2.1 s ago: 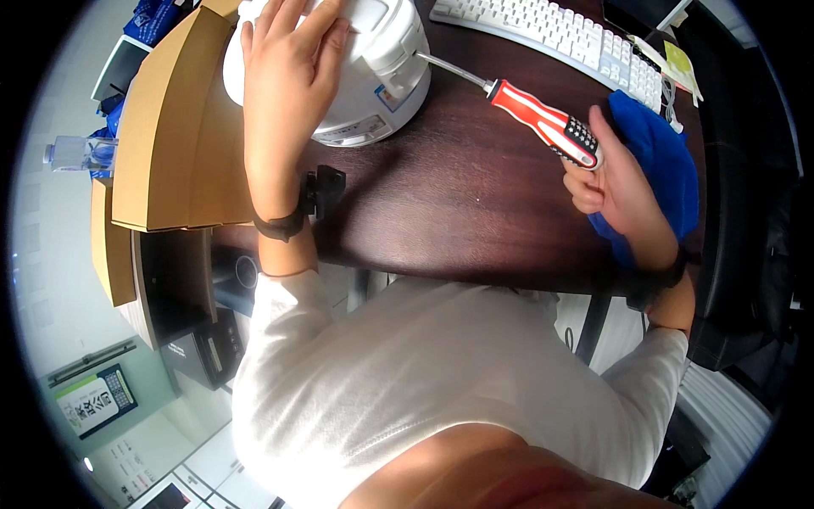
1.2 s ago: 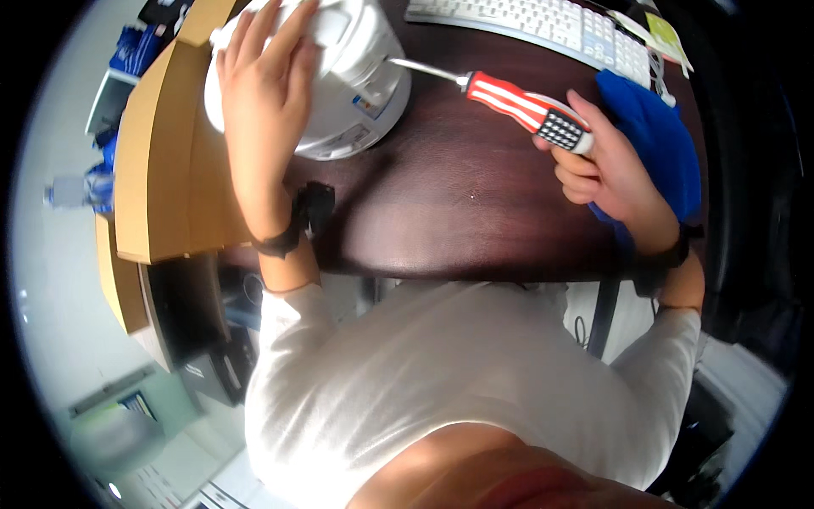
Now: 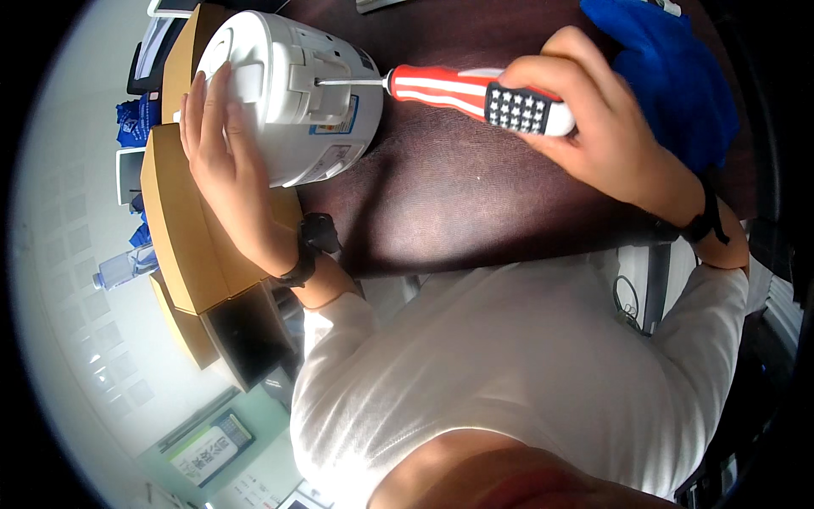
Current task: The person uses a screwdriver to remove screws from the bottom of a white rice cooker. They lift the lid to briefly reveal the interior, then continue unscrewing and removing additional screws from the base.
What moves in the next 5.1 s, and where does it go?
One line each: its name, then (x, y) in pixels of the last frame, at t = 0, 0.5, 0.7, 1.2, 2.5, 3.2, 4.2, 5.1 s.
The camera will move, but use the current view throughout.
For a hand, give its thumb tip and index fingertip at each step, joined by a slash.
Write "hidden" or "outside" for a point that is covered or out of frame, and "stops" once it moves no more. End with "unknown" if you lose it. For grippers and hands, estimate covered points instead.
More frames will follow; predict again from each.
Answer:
screwdriver with stars-and-stripes handle: (445, 90) (450, 82) (451, 71) (448, 77) (452, 87) (461, 82) (496, 99) (499, 128)
small metal screw: hidden hidden hidden hidden (321, 82) (322, 84) (301, 111) (299, 145)
left hand: (230, 106)/(229, 69) (231, 106)/(227, 71) (232, 105)/(229, 70) (234, 106)/(230, 70) (231, 108)/(229, 69) (229, 107)/(229, 71) (307, 122)/(290, 107) (298, 153)/(291, 139)
right hand: (508, 126)/(509, 71) (522, 51)/(500, 108) (537, 72)/(522, 94) (528, 106)/(521, 68) (519, 124)/(526, 65) (546, 110)/(535, 78) (611, 132)/(586, 79) (600, 179)/(577, 103)

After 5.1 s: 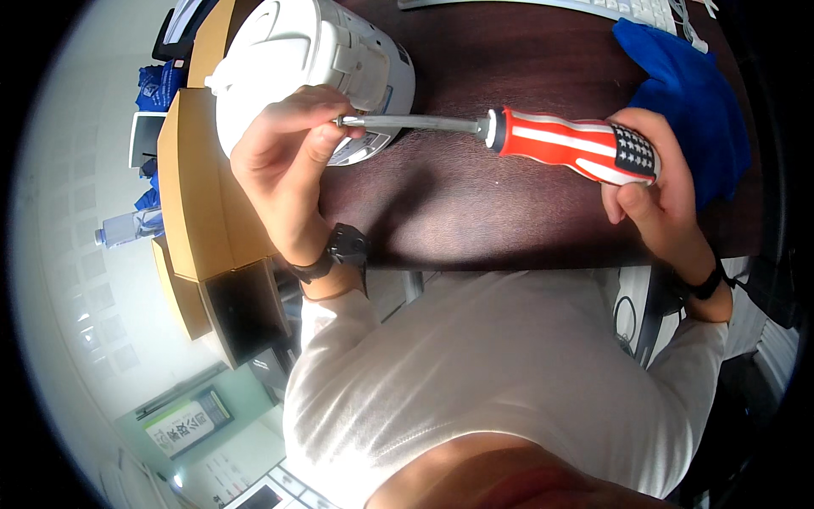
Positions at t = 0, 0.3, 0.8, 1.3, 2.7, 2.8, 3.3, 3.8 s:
screwdriver with stars-and-stripes handle: (528, 135) (520, 155) (529, 100) (490, 82) (484, 84) (488, 83) (483, 91) (488, 94)
small metal screw: (340, 121) (346, 126) (371, 70) (362, 68) stops
left hand: (336, 128)/(331, 114) (348, 132)/(341, 115) (329, 124)/(312, 89) (269, 69)/(274, 38) (275, 65)/(278, 43) (282, 63)/(285, 39) (284, 59)/(286, 34) (282, 60)/(286, 31)
right hand: (617, 194)/(603, 122) (584, 215)/(570, 144) (596, 159)/(583, 97) (548, 130)/(541, 74) (566, 119)/(565, 105) (569, 114)/(570, 102) (548, 147)/(564, 103) (556, 138)/(570, 108)

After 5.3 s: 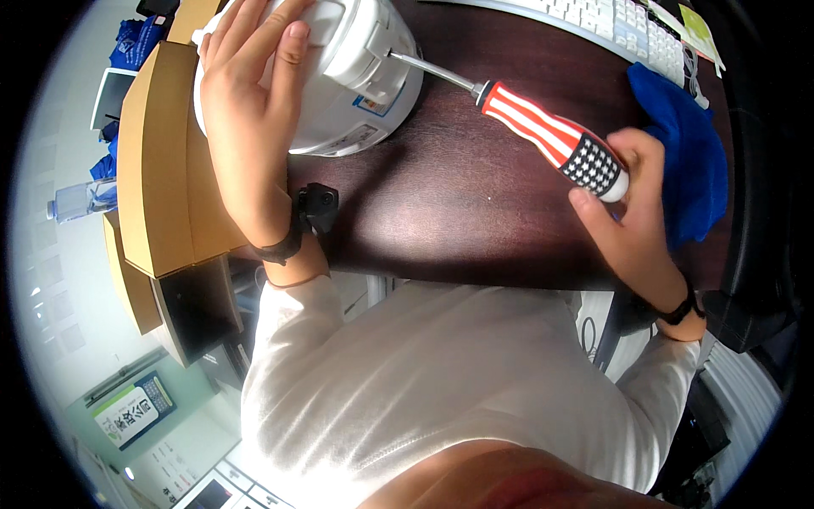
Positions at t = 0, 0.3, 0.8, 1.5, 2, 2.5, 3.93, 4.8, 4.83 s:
screwdriver with stars-and-stripes handle: (516, 115) (515, 110) (521, 103) (519, 100) (519, 106) (518, 99) (511, 110) (514, 97) (518, 98)
left hand: (307, 22)/outside (311, 22)/outside (302, 23)/outside (304, 24)/outside (323, 16)/outside outside outside stops
right hand: (580, 180)/(600, 139) (610, 121)/(580, 194) (580, 164)/(596, 118) (589, 128)/(568, 125) (547, 158)/(566, 110) (556, 152)/(573, 106) (601, 128)/(566, 165) (599, 115)/(573, 162) (599, 116)/(572, 164)

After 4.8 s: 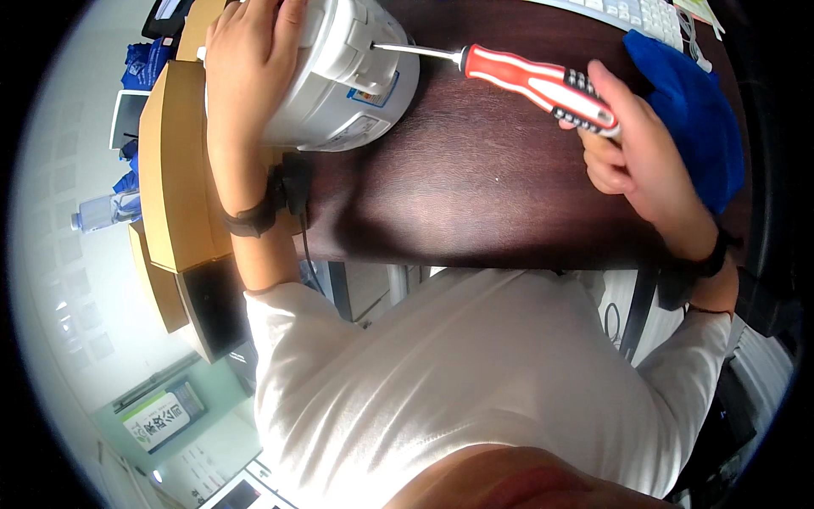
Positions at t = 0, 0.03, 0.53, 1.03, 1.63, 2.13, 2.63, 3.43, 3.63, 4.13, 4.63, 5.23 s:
screwdriver with stars-and-stripes handle: (504, 71) (508, 71) (507, 65) (503, 82) (505, 74) (504, 83) (504, 85) (503, 92) (513, 87) (509, 87) stops
right hand: (589, 78)/(572, 130) (589, 79)/(571, 132) (592, 71)/(583, 124) (575, 102)/(574, 131) (590, 87)/(578, 142) (588, 88)/(570, 147) (583, 105)/(563, 142) (566, 109)/(551, 140) (571, 108)/(556, 131) (565, 119)/(544, 100) (552, 122)/(551, 87) (566, 78)/(548, 120)

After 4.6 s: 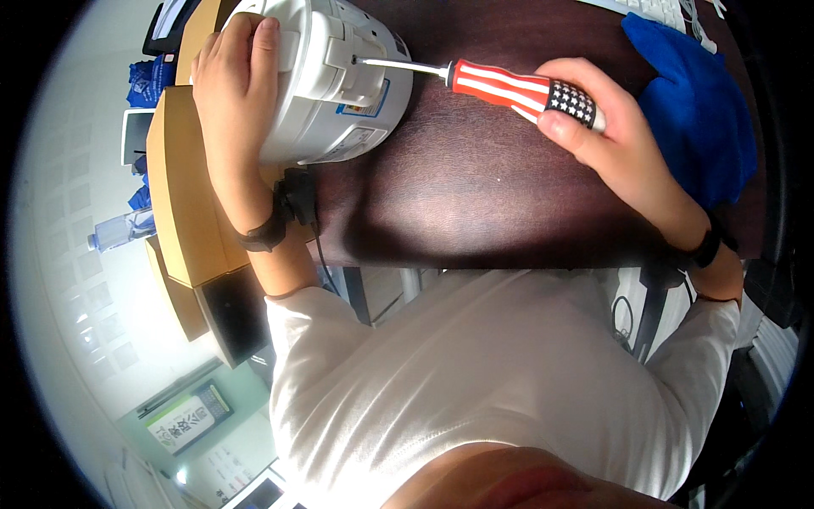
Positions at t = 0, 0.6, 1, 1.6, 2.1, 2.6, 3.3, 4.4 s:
screwdriver with stars-and-stripes handle: (488, 84) (489, 85) (491, 83) (499, 82) (499, 103) (504, 78) (502, 82) (494, 86)
left hand: (274, 24)/(267, 31) (278, 26)/(270, 27) (280, 23)/(275, 23) (283, 19)/(274, 22) (281, 19)/(268, 29) (286, 17)/(277, 15) (286, 16)/(274, 22) (284, 19)/(274, 24)
right hand: (539, 123)/(536, 85) (549, 75)/(536, 120) (539, 129)/(553, 77) (564, 77)/(548, 102) (550, 101)/(523, 148) (552, 117)/(564, 88) (552, 123)/(564, 79) (571, 70)/(557, 122)

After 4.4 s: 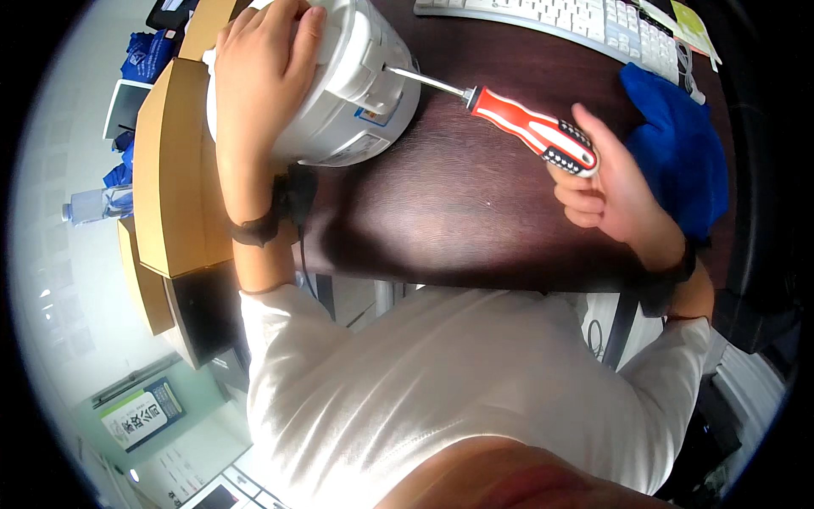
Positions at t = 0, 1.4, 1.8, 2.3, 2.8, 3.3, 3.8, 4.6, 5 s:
small metal screw: (385, 67) (391, 68) (391, 66) (387, 63) (382, 65) (379, 63) (377, 66) (366, 69) (368, 68)
left hand: (327, 10)/(311, 13) (330, 13)/(317, 13) (329, 9)/(316, 11) (328, 8)/(315, 8) (323, 10)/(309, 12) (312, 12)/(300, 17) (305, 12)/(294, 20) (366, 87)/(322, 20) (365, 82)/(328, 17)
right hand: (578, 111)/(558, 155) (579, 116)/(553, 156) (554, 158)/(569, 113) (568, 97)/(541, 147) (546, 143)/(560, 116) (554, 148)/(564, 120) (543, 149)/(563, 114) (536, 149)/(552, 104) (535, 147)/(552, 106)

